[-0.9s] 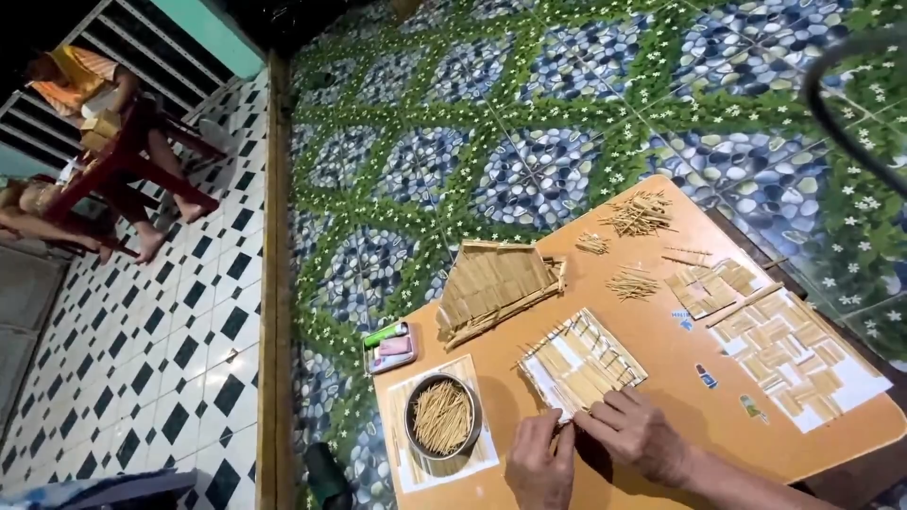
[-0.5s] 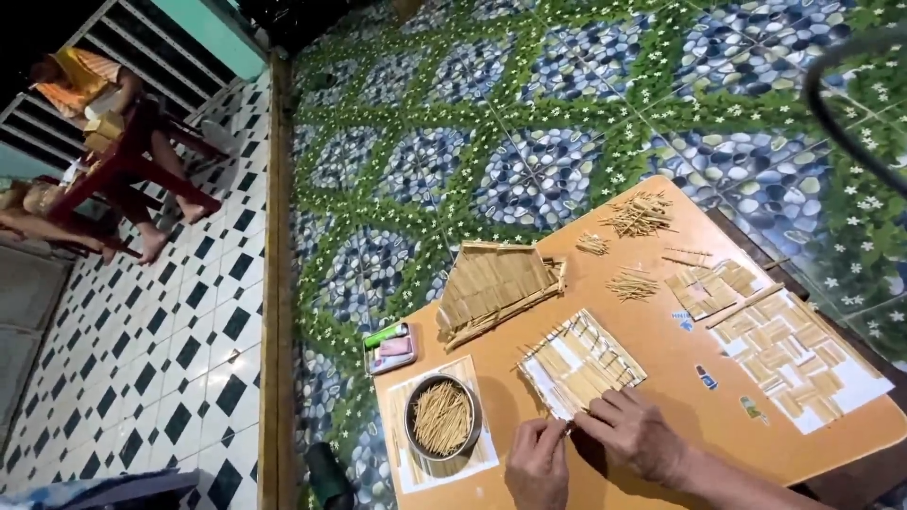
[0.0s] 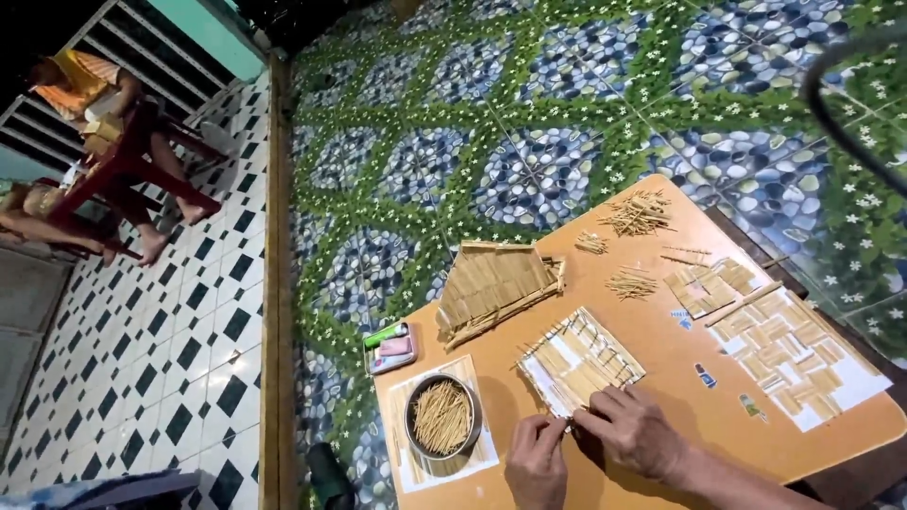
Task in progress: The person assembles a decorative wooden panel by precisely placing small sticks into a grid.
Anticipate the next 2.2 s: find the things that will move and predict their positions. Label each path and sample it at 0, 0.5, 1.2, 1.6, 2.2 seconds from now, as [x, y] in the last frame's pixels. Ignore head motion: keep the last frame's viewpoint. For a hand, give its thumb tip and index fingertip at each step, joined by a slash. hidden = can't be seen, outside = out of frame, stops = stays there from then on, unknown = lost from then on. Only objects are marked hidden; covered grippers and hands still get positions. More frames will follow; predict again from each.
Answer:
left hand: [557, 435]/[565, 421] [553, 422]/[561, 407] [477, 434]/[471, 423] [437, 426]/[437, 429] [440, 422]/[442, 419]
right hand: [588, 420]/[579, 413] [587, 409]/[573, 401] [588, 414]/[581, 397] stops

